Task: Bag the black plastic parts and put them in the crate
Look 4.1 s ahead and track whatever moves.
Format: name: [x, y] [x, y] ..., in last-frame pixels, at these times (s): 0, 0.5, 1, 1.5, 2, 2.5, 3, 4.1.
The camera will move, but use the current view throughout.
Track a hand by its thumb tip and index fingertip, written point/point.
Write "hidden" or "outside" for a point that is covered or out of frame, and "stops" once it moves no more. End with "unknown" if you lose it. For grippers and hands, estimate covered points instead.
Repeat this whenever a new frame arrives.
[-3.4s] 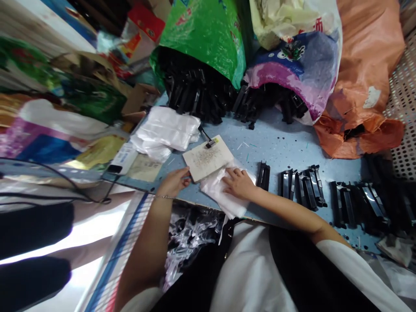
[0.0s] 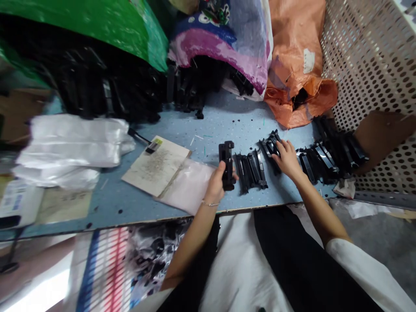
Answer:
black plastic part: [226, 165] [248, 180] [236, 161] [258, 157] [269, 151] [263, 152] [263, 144] [256, 183]
black plastic part: [230, 166] [247, 185] [232, 165] [251, 160] [262, 155] [255, 155] [255, 146] [251, 191]
small clear plastic bag: hidden [204, 182] [186, 175] [235, 171] [242, 167] [232, 173] [227, 157] [227, 158]
left hand: [225, 161]/[235, 164] [217, 184]/[219, 187] [189, 177]/[188, 181] [229, 169]/[233, 173] [232, 163]/[243, 163] [223, 162]/[220, 161] [240, 172]/[235, 165] [239, 167]/[244, 154]
right hand: [272, 155]/[275, 140] [258, 192]/[256, 178] [245, 176]/[241, 174] [260, 174]/[251, 169] [273, 167]/[264, 164] [266, 165]/[252, 163] [263, 155]/[249, 154] [273, 187]/[261, 203]

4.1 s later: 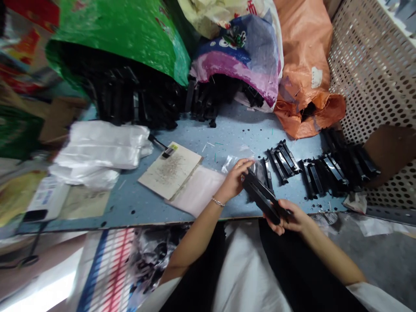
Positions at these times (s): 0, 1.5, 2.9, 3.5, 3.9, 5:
pair of black plastic parts: [249, 185] [249, 185] [249, 185] [247, 184] [251, 178] [246, 196]
pair of black plastic parts: [267, 173] [252, 158] [228, 193] [185, 262] hidden hidden
small clear plastic bag: hidden [205, 194] [222, 183] [189, 259] hidden hidden
small clear plastic bag: hidden hidden hidden hidden [205, 193] [220, 181]
left hand: [248, 175]/[253, 162] [200, 227]/[198, 234] [214, 208]/[222, 191] [196, 262]/[197, 259] [211, 228]/[210, 232] [222, 210]/[229, 198]
right hand: [282, 197]/[269, 212] [264, 162]/[255, 160] [233, 194]/[229, 199] [253, 193]/[254, 176] [256, 190]/[259, 182] [254, 194]/[242, 206]

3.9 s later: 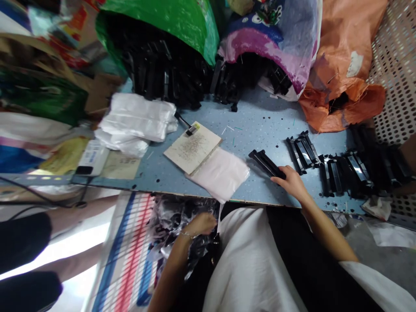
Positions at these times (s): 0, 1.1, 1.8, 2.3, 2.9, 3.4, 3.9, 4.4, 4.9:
pair of black plastic parts: [267, 166] [261, 181] [261, 181] [264, 168] [268, 164] hidden hidden hidden hidden
pair of black plastic parts: [297, 155] [297, 155] [297, 155] [297, 155] [297, 155] [296, 150] [283, 160] [268, 168] [248, 182]
small clear plastic bag: [221, 174] [239, 163] [243, 163] [258, 156] [265, 160] hidden hidden hidden hidden
small clear plastic bag: hidden hidden hidden hidden hidden hidden [222, 174] [227, 174] [229, 168]
left hand: [225, 206]/[222, 210] [238, 191]/[247, 179] [240, 182]/[237, 166] [246, 178]/[250, 167] [273, 206]/[265, 175] unknown
right hand: [271, 178]/[274, 171] [270, 180]/[256, 190] [270, 183]/[259, 189] [264, 183]/[274, 163] [266, 178]/[268, 161] [289, 164]/[292, 152] [287, 170]/[292, 162] [274, 179]/[269, 181] [256, 179]/[243, 190]

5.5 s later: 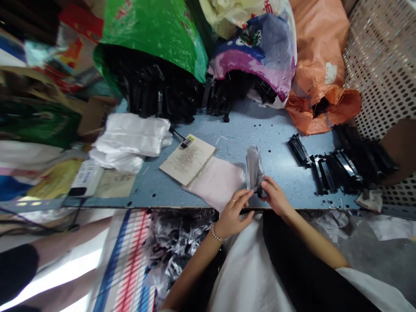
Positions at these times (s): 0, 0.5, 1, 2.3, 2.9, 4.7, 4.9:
pair of black plastic parts: [300, 151] [297, 143] [282, 165] [247, 183] [250, 195] hidden hidden
small clear plastic bag: hidden hidden [218, 182] [223, 173] [228, 174] hidden hidden
right hand: [262, 181]/[258, 180] [293, 148]/[300, 138] [280, 171]/[283, 160] [246, 189]/[240, 192] [252, 192]/[250, 199] [271, 145]/[268, 137] [277, 101]/[283, 76]

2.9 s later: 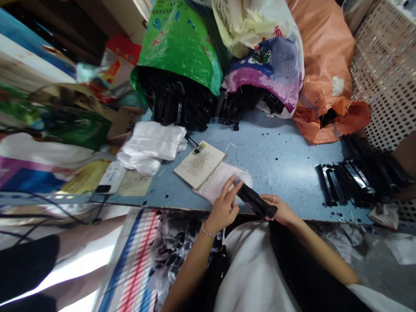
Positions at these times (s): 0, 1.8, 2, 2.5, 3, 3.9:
purple and blue printed sack: [264, 69] [264, 69] [262, 70] [267, 54] [260, 72] [260, 72]
black plastic part: hidden hidden hidden hidden [257, 160] [274, 164]
left hand: [232, 204]/[240, 184] [213, 177]/[214, 170] [240, 100]/[227, 83] [240, 55]/[244, 57] [266, 179]/[277, 157] [281, 166]/[280, 163]
right hand: [258, 199]/[255, 205] [277, 154]/[275, 146] [283, 112]/[290, 90] [289, 93]/[287, 93] [295, 121]/[292, 119] [293, 164]/[286, 170]

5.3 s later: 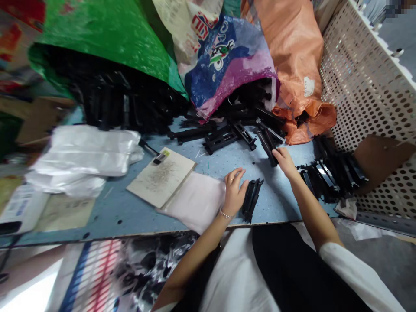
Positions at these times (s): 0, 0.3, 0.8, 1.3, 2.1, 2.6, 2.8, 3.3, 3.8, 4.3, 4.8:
black plastic part: [267, 146] [259, 176] [244, 181] [245, 180] [238, 183] [245, 199] stops
black plastic part: hidden [269, 134] [269, 134] [269, 134] [269, 134] [256, 153] [252, 175] [239, 180] [219, 189] [233, 194] [261, 190]
black plastic part: hidden hidden hidden hidden hidden hidden hidden hidden [270, 127] [264, 146] [256, 184]
left hand: [249, 178]/[248, 170] [258, 174]/[266, 169] [250, 166]/[248, 171] [251, 161]/[250, 167] [240, 174]/[235, 172] [247, 171]/[244, 157] [257, 169]/[259, 164] [242, 167]/[247, 166] [222, 179]/[221, 176] [236, 178]/[229, 166] [264, 174]/[261, 178]
right hand: [270, 150]/[271, 155] [265, 181]/[261, 191] [252, 178]/[254, 178] [249, 204]/[253, 195] [246, 184]/[249, 183] [265, 159]/[259, 165] [268, 172]/[262, 172] [247, 198]/[248, 186] [258, 150]/[258, 150] [268, 153]/[267, 156] [259, 159]/[260, 161]

